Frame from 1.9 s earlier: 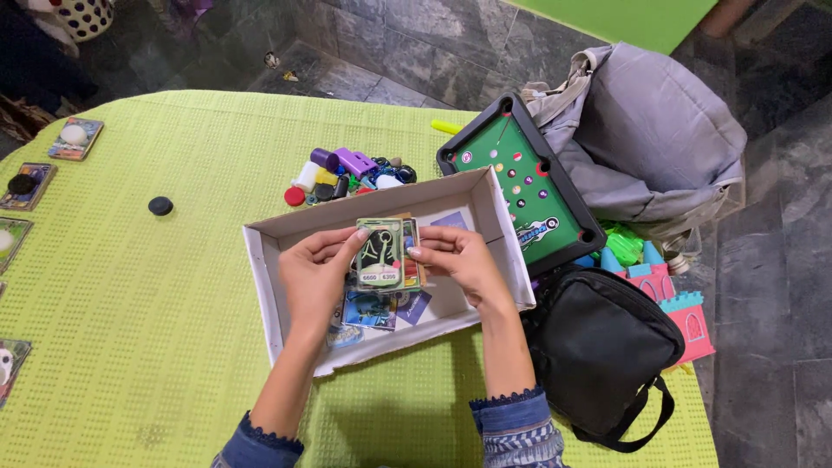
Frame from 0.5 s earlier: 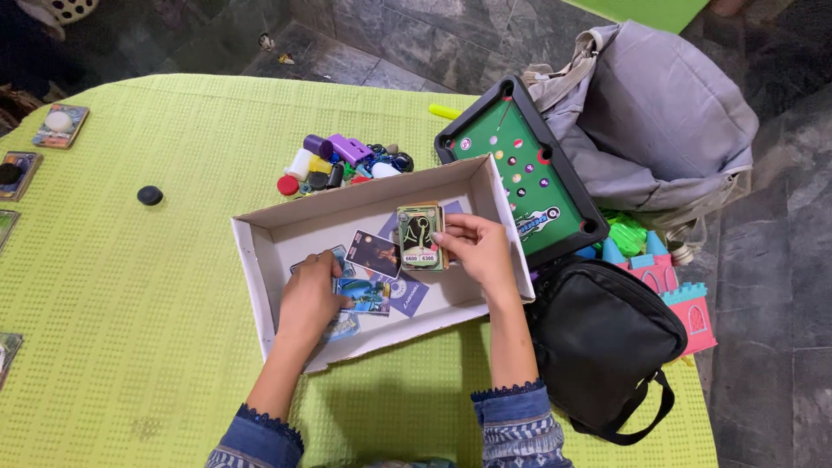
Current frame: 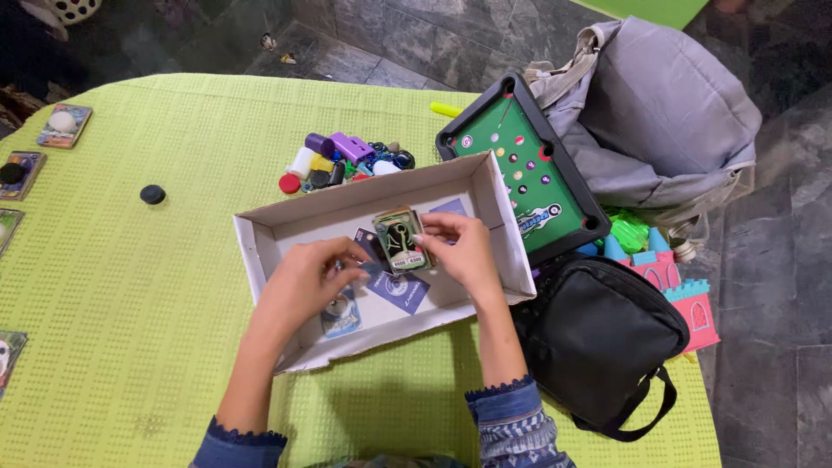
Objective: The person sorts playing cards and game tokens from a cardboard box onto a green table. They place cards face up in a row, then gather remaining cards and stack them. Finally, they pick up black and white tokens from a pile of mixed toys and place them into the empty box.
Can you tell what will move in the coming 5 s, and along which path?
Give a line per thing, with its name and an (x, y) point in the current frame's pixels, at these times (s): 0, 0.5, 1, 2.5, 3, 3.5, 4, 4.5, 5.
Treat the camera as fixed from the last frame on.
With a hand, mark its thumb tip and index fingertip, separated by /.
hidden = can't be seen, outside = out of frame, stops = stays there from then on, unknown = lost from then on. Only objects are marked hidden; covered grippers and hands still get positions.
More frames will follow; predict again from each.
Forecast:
stack of trading cards: (400, 242) (389, 261) (412, 234) (395, 233) (398, 236) (391, 236) (331, 245) (333, 248) (335, 255)
blue and green picture card: (348, 269) (381, 261) (408, 231) hidden hidden hidden hidden hidden hidden
blue anime character card: (324, 261) (327, 260) (330, 258) (389, 231) (395, 234) (388, 236) (328, 244) (331, 248) (333, 254)
left hand: (364, 278)/(360, 259) (373, 240)/(368, 225) (330, 225)/(328, 216) (365, 228)/(359, 222) (381, 225)/(369, 223) (366, 235)/(371, 231) (309, 241)/(305, 239) (314, 244)/(309, 243) (316, 251)/(313, 248)
right hand: (420, 239)/(423, 219) (404, 257)/(397, 238) (427, 233)/(431, 214) (423, 234)/(420, 213) (420, 236)/(415, 216) (419, 233)/(416, 216) (445, 242)/(454, 215) (438, 249)/(459, 228) (414, 252)/(432, 244)

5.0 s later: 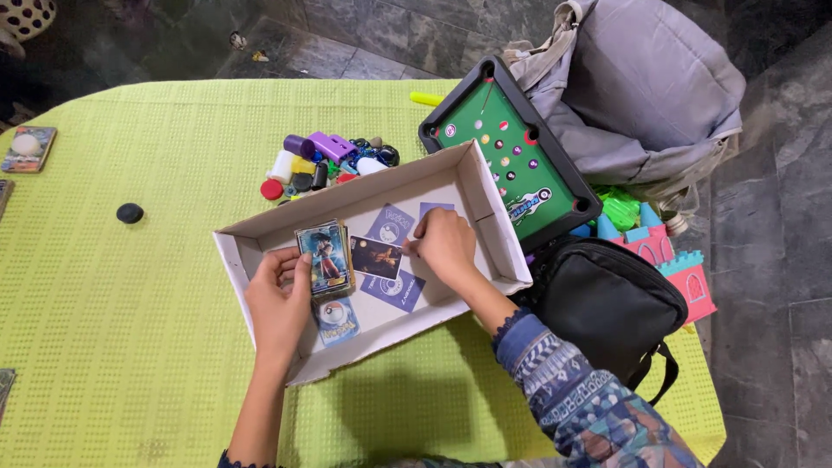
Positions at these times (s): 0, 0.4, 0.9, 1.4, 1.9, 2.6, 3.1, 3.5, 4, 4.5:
stack of trading cards: (326, 260) (329, 263) (332, 258) (349, 258) (341, 279) (374, 294) (369, 298) (279, 294) (275, 292) (300, 269)
blue anime character card: (324, 259) (328, 262) (329, 258) (341, 252) hidden hidden hidden hidden hidden hidden
red and blue cartoon card: hidden hidden (389, 225) (385, 258) (357, 295) (385, 278) (370, 290) (278, 289) (275, 287) (299, 266)
black card with golden fighter: (376, 257) (376, 257) (376, 257) (376, 257) hidden hidden hidden (349, 310) (349, 303) (373, 257)
left hand: (306, 258)/(303, 254) (309, 261)/(306, 257) (309, 256)/(308, 250) (324, 254)/(328, 248) (319, 266)/(331, 260) (348, 286)/(350, 278) (344, 294)/(347, 282) (250, 300)/(250, 290) (246, 296)/(250, 286) (273, 273)/(274, 263)
right hand: (407, 250)/(424, 240) (396, 249)/(415, 234) (399, 231)/(415, 237) (429, 237)/(422, 226) (394, 263)/(381, 257) (407, 213)/(384, 184) (368, 282)/(346, 240) (358, 284)/(350, 274) (371, 295)/(370, 269) (390, 225)/(378, 220)

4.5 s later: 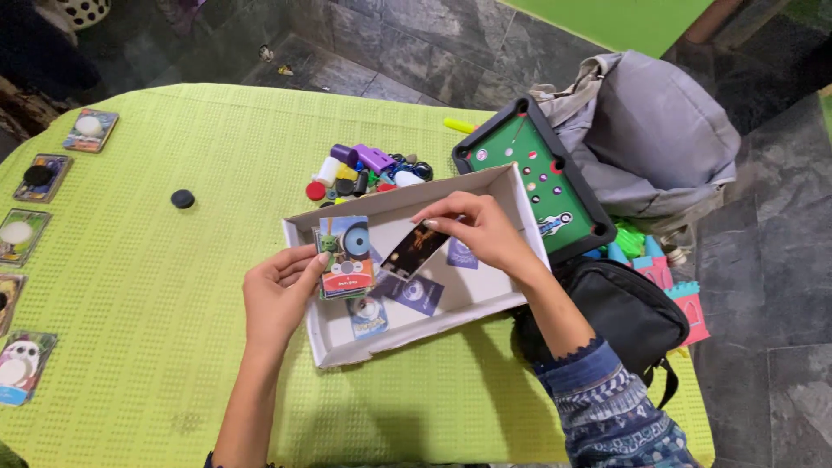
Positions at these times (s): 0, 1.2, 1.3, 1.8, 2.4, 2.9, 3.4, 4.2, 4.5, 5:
stack of trading cards: (345, 257) (417, 276) (409, 265) (397, 252) (399, 249) (412, 265) (415, 275) (400, 278) (395, 275) (352, 270)
black card with golden fighter: (415, 251) (420, 273) (410, 261) (397, 249) (398, 247) (410, 263) (413, 273) (399, 277) (393, 274) (351, 270)
left hand: (322, 258)/(321, 250) (396, 275)/(393, 268) (387, 269)/(384, 260) (350, 231)/(407, 225) (359, 224)/(419, 226) (372, 229)/(420, 235) (371, 239)/(423, 244) (360, 241)/(408, 241) (355, 239)/(402, 239) (318, 235)/(379, 239)
right hand: (431, 225)/(421, 220) (429, 240)/(428, 214) (430, 240)/(436, 207) (413, 261)/(416, 226) (419, 265)/(458, 247) (409, 316)/(416, 213) (414, 323)/(410, 233) (403, 319)/(394, 241) (397, 315)/(386, 237) (405, 247)/(401, 218)

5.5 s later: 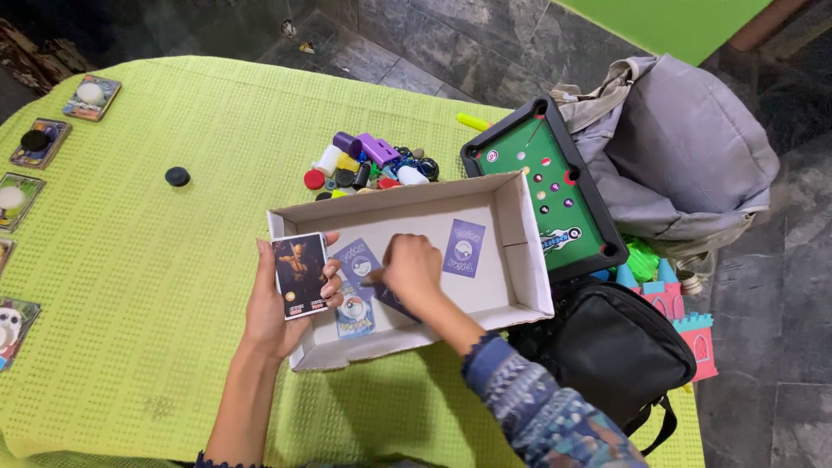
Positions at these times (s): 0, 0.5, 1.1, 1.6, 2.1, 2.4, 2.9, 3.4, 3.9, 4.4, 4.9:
stack of trading cards: (302, 276) (300, 276) (293, 272) (295, 267) (336, 261) (353, 267) (341, 275) (282, 276) (273, 279) (289, 278) (345, 280)
black card with golden fighter: (302, 276) (300, 276) (293, 272) (295, 267) (331, 263) hidden hidden hidden hidden hidden hidden
orange Pikachu card with purple back: (358, 261) (358, 261) (345, 268) (352, 255) (395, 303) (394, 306) (358, 338) (249, 319) (208, 308) (229, 303) (347, 316)
light blue Pokemon card: (354, 311) (354, 311) (354, 311) (354, 311) (354, 311) (354, 311) (354, 311) (354, 311) (350, 309) (384, 275) (425, 286)
left hand: (257, 238)/(337, 237) (256, 238)/(333, 236) (248, 235)/(325, 230) (250, 231)/(327, 226) (295, 238)/(342, 224) (307, 244)/(369, 230) (298, 250)/(359, 235) (229, 251)/(306, 232) (218, 256)/(295, 235) (237, 252)/(311, 235) (305, 248)/(364, 236)
right hand: (367, 283)/(391, 266) (366, 281)/(389, 253) (375, 273)/(393, 254) (383, 247)/(387, 232) (376, 281)/(365, 241) (365, 306)/(358, 272) (360, 330)/(346, 281) (370, 302)/(365, 269) (365, 303)/(359, 274) (406, 272)/(396, 263) (474, 282)/(449, 272)

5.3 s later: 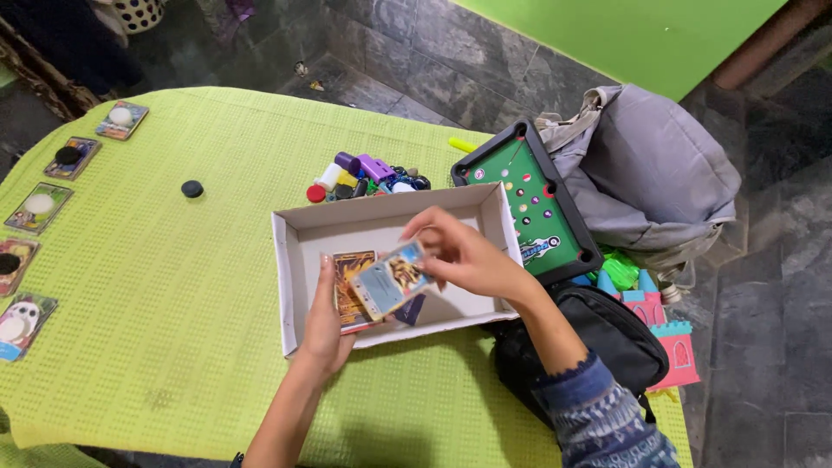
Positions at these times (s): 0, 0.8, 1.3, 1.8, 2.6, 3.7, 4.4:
stack of trading cards: (356, 292) (355, 290) (315, 270) (307, 269) (307, 264) (340, 273) (372, 302)
light blue Pokemon card: (393, 279) (354, 287) (315, 268) (307, 267) (307, 262) (341, 272) hidden
dark portrait card with purple back: (411, 309) (411, 309) (411, 309) (384, 294) (390, 289) (402, 240) (373, 300)
left hand: (324, 258)/(376, 255) (320, 251)/(376, 271) (286, 232)/(346, 243) (279, 231)/(342, 242) (274, 225)/(340, 237) (299, 239)/(362, 244) (340, 258)/(398, 276)
right hand: (422, 264)/(409, 242) (357, 263)/(338, 235) (386, 281)/(378, 265) (384, 291)/(368, 278) (397, 291)/(377, 268) (430, 259)/(415, 245) (382, 273)/(356, 231)

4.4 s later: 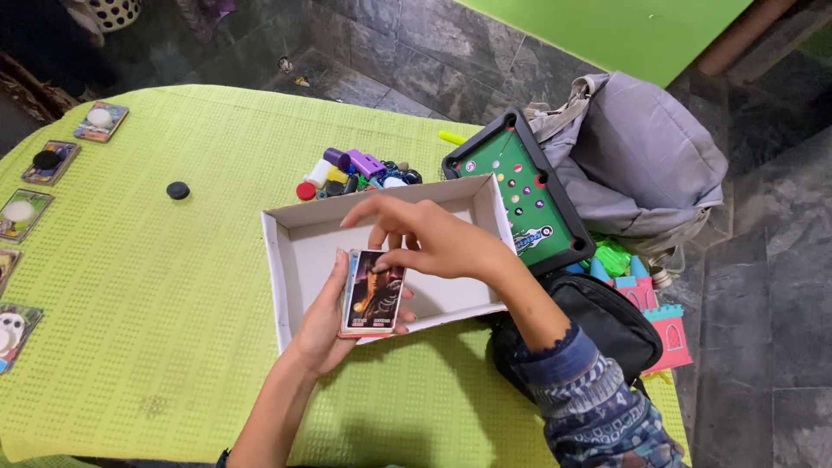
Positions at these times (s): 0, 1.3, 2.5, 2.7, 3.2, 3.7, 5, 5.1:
stack of trading cards: (370, 295) (348, 261) (384, 271) (373, 275) (279, 267) (148, 263) (102, 260) (107, 268)
dark portrait card with purple back: (374, 291) (350, 250) (392, 276) (380, 282) hidden hidden hidden hidden
pink and green card with purple back: hidden (438, 242) (399, 239) (393, 250) (276, 266) (156, 263) (108, 261) (112, 268)
left hand: (337, 252)/(395, 268) (324, 224)/(376, 236) (337, 247)/(379, 226) (326, 264)/(355, 230) (217, 256)/(282, 222) (115, 229)/(186, 226) (68, 224)/(138, 221) (61, 233)/(135, 222)
right hand: (381, 266)/(353, 224) (437, 250)/(448, 211) (450, 278)/(434, 243) (442, 311)/(422, 256) (295, 351)/(286, 286) (125, 322)/(79, 217) (91, 314)/(58, 210) (100, 316)/(65, 218)

